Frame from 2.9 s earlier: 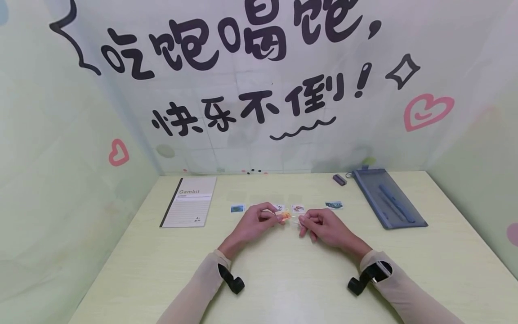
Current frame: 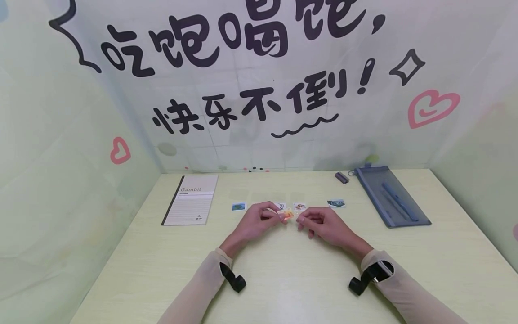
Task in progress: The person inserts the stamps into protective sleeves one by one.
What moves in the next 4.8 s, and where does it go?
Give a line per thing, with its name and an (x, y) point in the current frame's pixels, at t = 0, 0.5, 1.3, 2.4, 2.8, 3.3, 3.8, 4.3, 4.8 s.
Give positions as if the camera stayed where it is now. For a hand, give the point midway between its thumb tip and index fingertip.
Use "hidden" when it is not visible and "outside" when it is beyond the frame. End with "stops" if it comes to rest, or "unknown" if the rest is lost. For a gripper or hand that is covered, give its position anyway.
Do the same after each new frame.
orange stamp: (287, 215) (288, 216) (289, 217) (289, 222) (290, 221) (292, 223) (294, 224) stops
left hand: (285, 218) (286, 219) (287, 221) (288, 224) (289, 225) (290, 228) stops

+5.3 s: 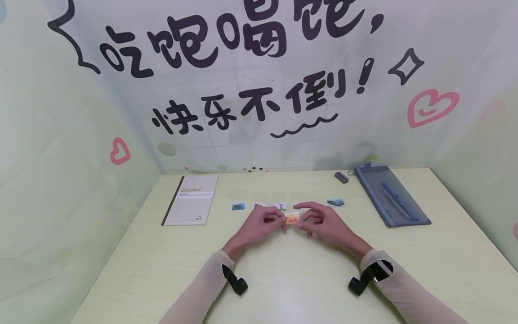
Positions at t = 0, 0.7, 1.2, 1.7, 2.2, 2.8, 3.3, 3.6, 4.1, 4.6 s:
orange stamp: (292, 218) (294, 218) (295, 219) (295, 219) (295, 219) (295, 220) (298, 221) (300, 217) (314, 207) (314, 208)
clear plastic sleeve: (294, 217) (295, 218) (295, 218) (295, 218) (295, 218) (296, 220) (298, 220) (301, 216) (314, 206) (315, 207)
left hand: (288, 223) (289, 222) (290, 223) (290, 222) (290, 221) (291, 227) (294, 228) (295, 223) (302, 208) (302, 208)
right hand: (297, 218) (297, 220) (297, 220) (297, 220) (296, 221) (298, 218) (299, 222) (302, 215) (315, 205) (316, 206)

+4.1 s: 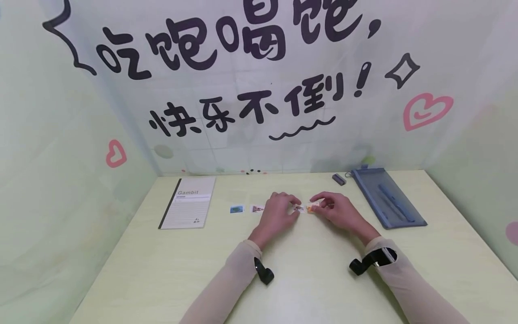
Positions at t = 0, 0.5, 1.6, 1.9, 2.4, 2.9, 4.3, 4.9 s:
white stamp with reddish picture: (298, 208) (299, 210) (299, 208) (297, 209) (295, 207) (295, 207) (281, 218) (283, 224)
clear plastic sleeve: (296, 198) (296, 198) (296, 198) (296, 198) (298, 197) (298, 194) (294, 221) (296, 227)
left hand: (301, 210) (300, 210) (300, 209) (297, 207) (296, 206) (296, 205) (280, 215) (280, 223)
right hand: (313, 207) (315, 208) (307, 198) (301, 196) (303, 197) (302, 192) (297, 219) (299, 227)

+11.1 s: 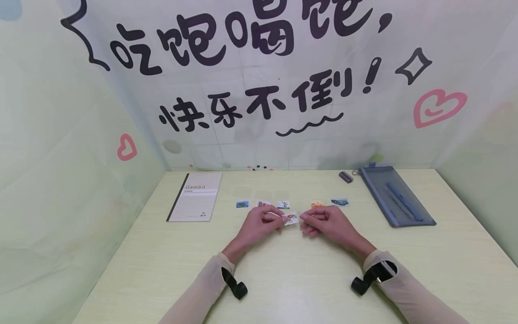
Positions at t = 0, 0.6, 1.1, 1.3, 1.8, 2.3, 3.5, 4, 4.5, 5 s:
left hand: (287, 220) (287, 221) (288, 222) (289, 223) (291, 224) (289, 224) (293, 228) stops
right hand: (303, 220) (302, 222) (302, 224) (302, 224) (301, 226) (302, 223) (299, 229) stops

